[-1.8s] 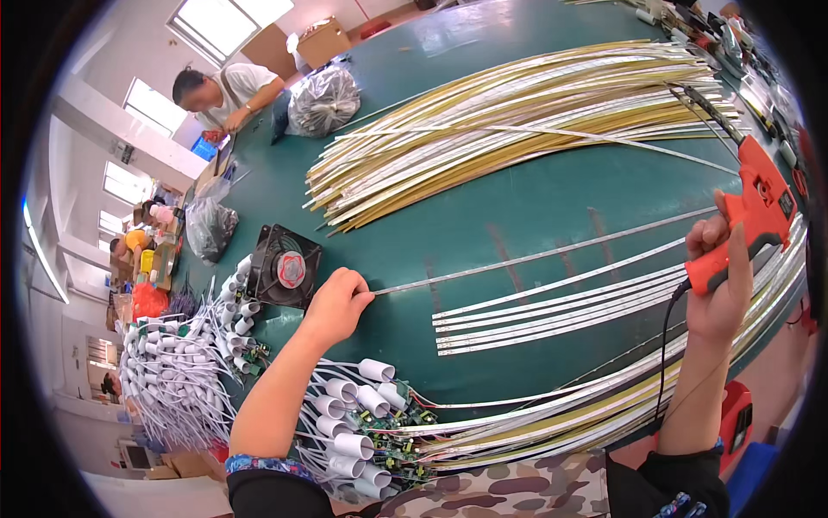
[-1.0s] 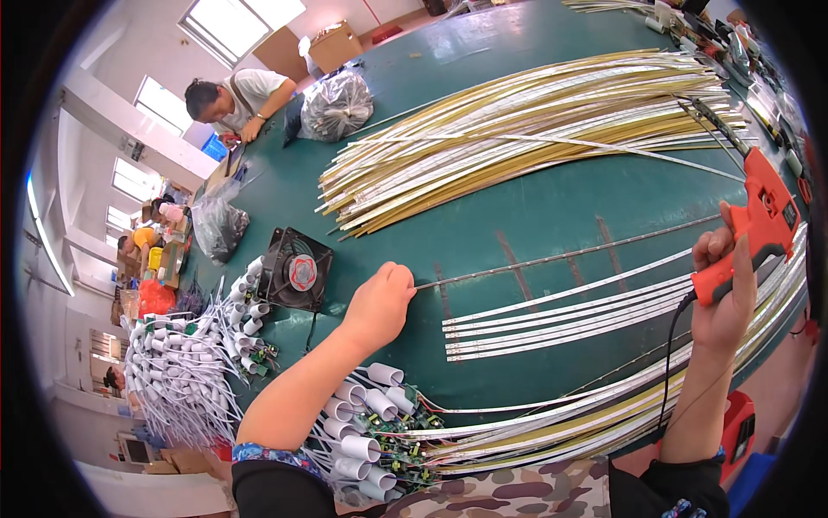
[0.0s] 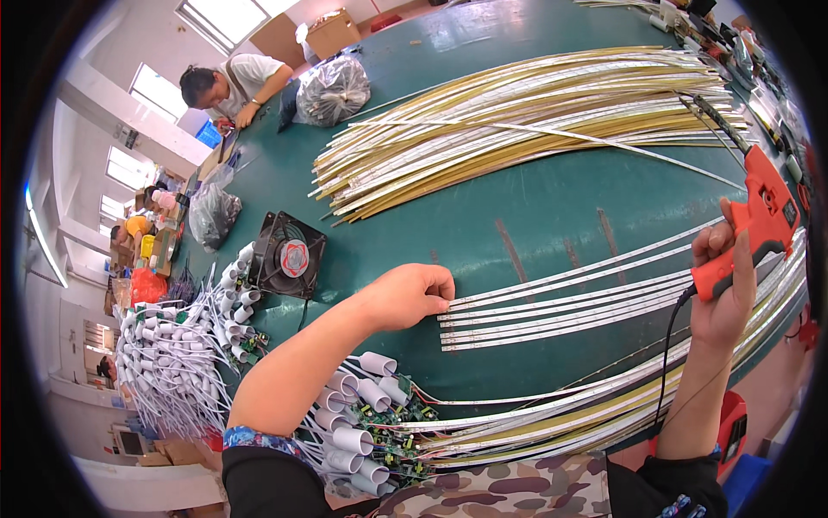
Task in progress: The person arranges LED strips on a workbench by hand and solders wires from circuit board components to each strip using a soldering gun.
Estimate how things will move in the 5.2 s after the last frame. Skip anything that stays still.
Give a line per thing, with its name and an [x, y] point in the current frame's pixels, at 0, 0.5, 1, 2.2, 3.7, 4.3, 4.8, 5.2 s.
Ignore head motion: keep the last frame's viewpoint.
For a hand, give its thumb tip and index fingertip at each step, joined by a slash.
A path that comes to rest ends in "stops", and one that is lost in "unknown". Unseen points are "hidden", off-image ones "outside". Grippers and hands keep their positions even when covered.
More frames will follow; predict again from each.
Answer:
white LED strip: [582, 271] [581, 272] [581, 272] [581, 272] [592, 253] [584, 242] [578, 264] [570, 265]
white LED strip: [554, 132] [554, 132] [565, 130] [528, 217] [541, 232] stops
left hand: [444, 307]/[444, 304] [405, 170]/[397, 165] [494, 146]/[512, 137] [535, 220]/[529, 219] [447, 291]/[440, 292] [434, 291]/[445, 285] [442, 301]/[458, 297] [445, 296]/[434, 287]

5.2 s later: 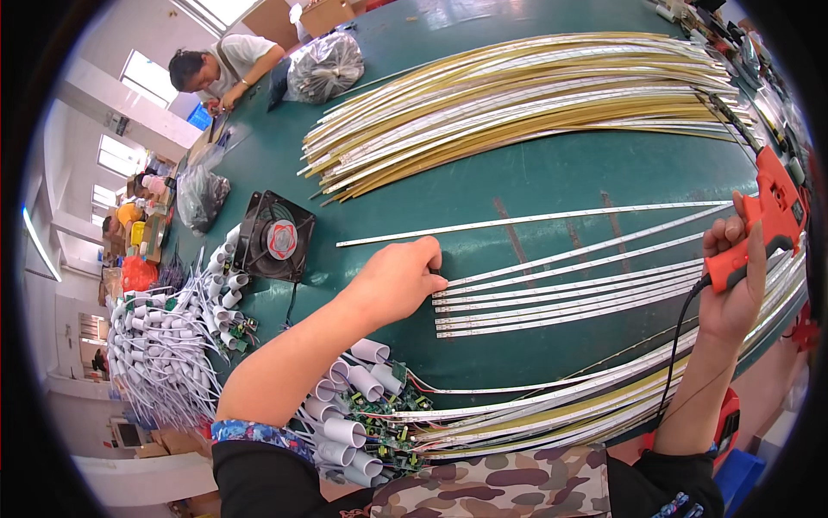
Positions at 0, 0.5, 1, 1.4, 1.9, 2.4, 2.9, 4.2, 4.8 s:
white LED strip: [540, 216] [546, 224] [549, 229] [541, 232] [567, 201] [572, 228] [578, 258] [578, 249] [578, 249]
left hand: [442, 279]/[430, 269] [358, 258]/[353, 245] [362, 264]/[360, 257] [346, 268]/[339, 261] [393, 267]/[397, 265] [400, 266]/[404, 265] [433, 283]/[441, 283] [363, 192]/[364, 189] [377, 201]/[378, 193]

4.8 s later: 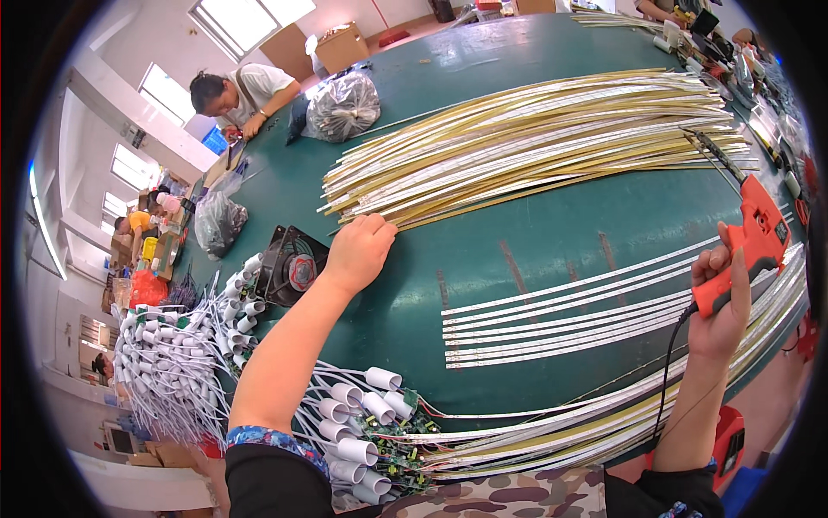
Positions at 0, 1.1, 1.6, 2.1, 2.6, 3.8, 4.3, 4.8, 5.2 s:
white LED strip: [543, 185] [576, 273] [573, 271] [576, 282] stops
white LED strip: hidden hidden hidden hidden hidden [533, 185] [545, 216] [576, 250] [571, 267]
left hand: [391, 240]/[392, 233] [428, 294]/[424, 296] [418, 301]/[417, 305] [446, 307]/[452, 307] [446, 307]/[434, 299] [356, 236]/[352, 236] [359, 251]/[369, 252] [423, 288]/[425, 289] [442, 298]/[433, 296]

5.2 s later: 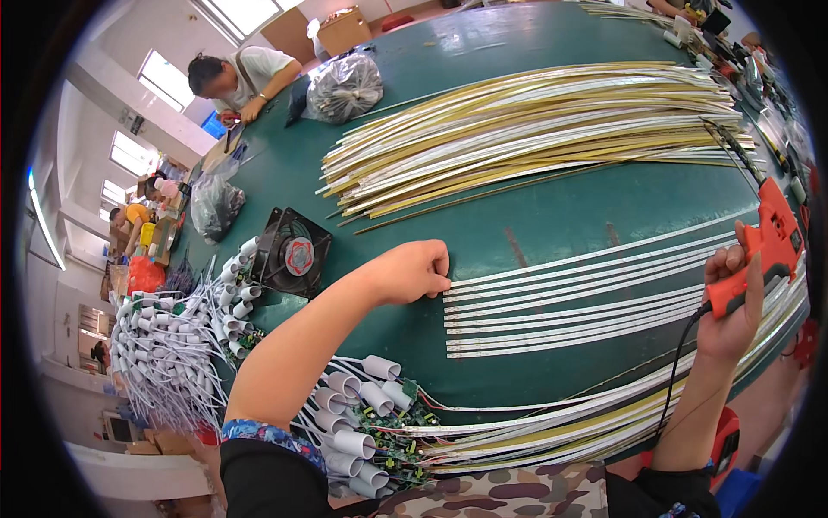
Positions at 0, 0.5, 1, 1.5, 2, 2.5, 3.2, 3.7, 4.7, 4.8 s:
white LED strip with yellow back: [524, 184] [524, 184] [536, 183] [563, 215] [585, 246] [579, 254] stops
white LED strip: hidden hidden hidden hidden hidden hidden [546, 164] [540, 165] [566, 192] [576, 203]
left hand: [445, 284]/[437, 282] [457, 283]/[440, 277] [365, 230]/[356, 229] [412, 267]/[412, 269] [446, 269]/[448, 268] [443, 278]/[441, 274] [386, 216]/[377, 211] [363, 219]/[356, 218] [388, 255]/[392, 261] [402, 268]/[409, 268]

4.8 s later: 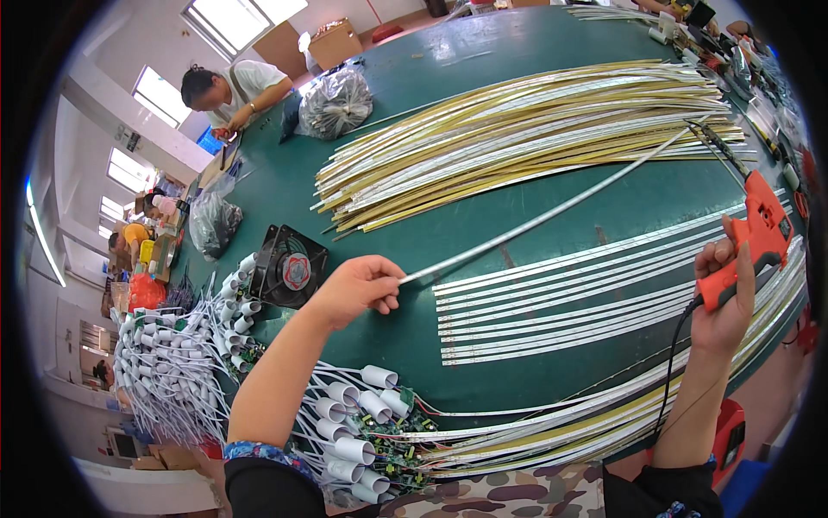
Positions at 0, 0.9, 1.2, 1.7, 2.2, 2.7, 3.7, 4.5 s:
white LED strip: [563, 207] [569, 252] stops
white LED strip: hidden hidden hidden [536, 170] [565, 201] [575, 217] [571, 242] [569, 242]
left hand: [395, 279]/[402, 278] [445, 282]/[430, 275] [445, 278]/[422, 271] [373, 224]/[369, 222] [414, 258]/[409, 266] [407, 280]/[414, 280] [444, 263]/[430, 255] [479, 159]/[475, 160]

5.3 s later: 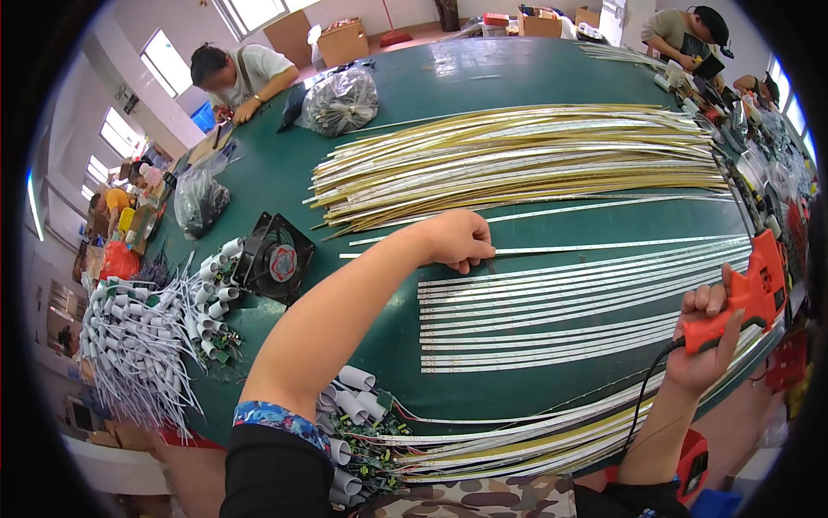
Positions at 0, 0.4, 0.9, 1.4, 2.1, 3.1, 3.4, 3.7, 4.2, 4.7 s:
orange soldering gun: [758, 285] [754, 278] [747, 274] [747, 274] [740, 268] [722, 257] [718, 279] [663, 250] [662, 249] [568, 287]
white LED strip: [537, 250] [552, 260] [553, 247] [565, 251] [545, 262] stops
circuit board with white cap and wires: hidden hidden hidden hidden hidden [206, 359] [206, 359] [222, 343] [196, 341] [372, 377]
left hand: [491, 252]/[484, 255] [372, 290]/[375, 291] [389, 269]/[391, 272] [424, 281]/[427, 280] [425, 284]/[419, 273] [359, 422]/[366, 403] [323, 402]/[325, 381] [234, 344]/[235, 321] [205, 340]/[195, 318] [384, 347]/[406, 316]
right hand: [741, 313]/[727, 265] [734, 305]/[719, 263] [727, 296]/[712, 260] [727, 295]/[711, 260] [724, 291]/[707, 255] [708, 275]/[693, 244] [684, 276]/[663, 228] [642, 286]/[624, 235] [636, 282]/[621, 234] [515, 352]/[534, 268]

